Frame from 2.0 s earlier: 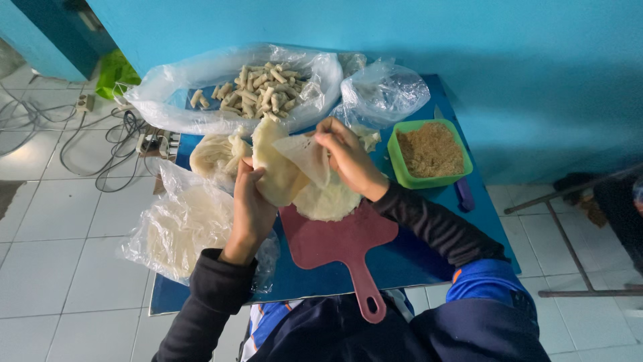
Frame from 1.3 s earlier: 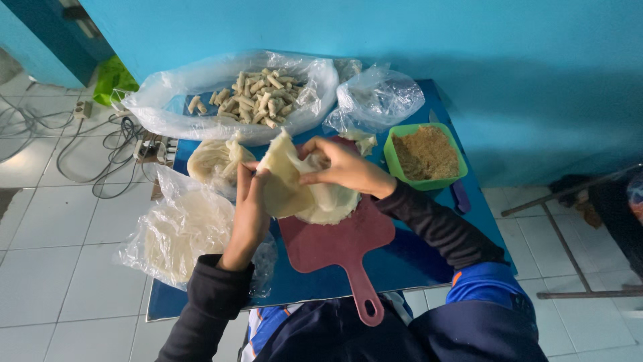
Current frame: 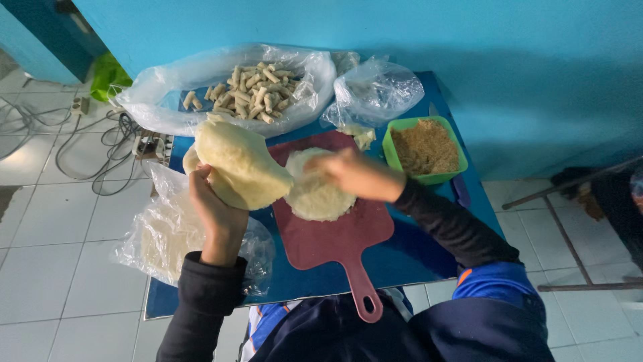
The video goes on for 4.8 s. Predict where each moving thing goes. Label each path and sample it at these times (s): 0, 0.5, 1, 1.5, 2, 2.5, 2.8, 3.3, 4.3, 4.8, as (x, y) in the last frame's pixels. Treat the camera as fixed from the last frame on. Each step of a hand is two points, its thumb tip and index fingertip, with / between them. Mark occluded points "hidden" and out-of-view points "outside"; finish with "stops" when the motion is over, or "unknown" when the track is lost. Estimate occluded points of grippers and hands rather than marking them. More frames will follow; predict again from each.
stack of pale spring roll wrappers: (239, 165) (243, 166) (246, 168) (246, 168) (247, 168) (248, 168) (245, 167) (248, 163) (266, 161) (268, 157)
left hand: (205, 167)/(215, 147) (211, 168)/(221, 152) (212, 168)/(221, 155) (214, 167)/(223, 152) (214, 168)/(223, 154) (214, 167)/(224, 154) (212, 166)/(219, 158) (216, 164)/(229, 150) (258, 187)/(262, 142) (272, 175)/(268, 141)
right hand: (322, 178)/(307, 168) (328, 215)/(323, 208) (326, 160)/(332, 156) (317, 164)/(320, 156) (322, 155)/(322, 150) (323, 154)/(320, 147) (300, 167)/(297, 161) (299, 163)/(296, 159) (285, 208)/(287, 188) (290, 192)/(288, 181)

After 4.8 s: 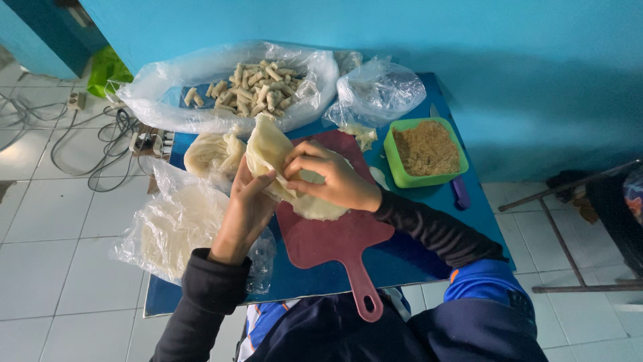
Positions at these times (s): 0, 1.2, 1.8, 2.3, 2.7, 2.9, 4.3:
stack of pale spring roll wrappers: (268, 156) (277, 156) (277, 160) (281, 155) (274, 158) (278, 157) (253, 160)
thin round spring roll wrapper: hidden hidden (291, 178) (290, 174) (292, 164) (294, 164) (295, 157)
left hand: (272, 174)/(268, 139) (281, 183)/(273, 142) (281, 176)/(272, 143) (286, 169)/(279, 144) (272, 164)/(270, 140) (280, 168)/(277, 141) (230, 155)/(237, 137)
right hand: (290, 190)/(287, 179) (294, 183)/(292, 177) (305, 164)/(301, 162) (291, 183)/(299, 167) (305, 160)/(311, 155) (305, 166)/(300, 149) (307, 148)/(309, 148)

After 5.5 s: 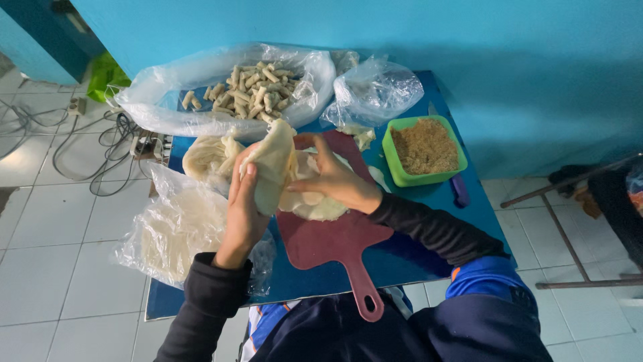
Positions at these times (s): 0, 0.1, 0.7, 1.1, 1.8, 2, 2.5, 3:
stack of pale spring roll wrappers: (269, 166) (268, 167) (272, 175) (272, 174) (272, 173) (272, 173) (267, 169) (253, 166)
thin round spring roll wrapper: (301, 169) (303, 168) (318, 168) (311, 157) (312, 157) (313, 157) (314, 168) (319, 163)
left hand: (248, 164)/(261, 143) (246, 163)/(258, 142) (247, 161)/(260, 142) (249, 162)/(262, 142) (248, 161)/(261, 140) (248, 160)/(262, 140) (238, 159)/(251, 138) (215, 160)/(226, 137)
right hand: (291, 190)/(293, 141) (296, 181)/(292, 145) (311, 174)/(297, 140) (295, 184)/(295, 166) (299, 178)/(299, 167) (297, 177)/(297, 168) (307, 162)/(302, 154) (322, 145)/(314, 135)

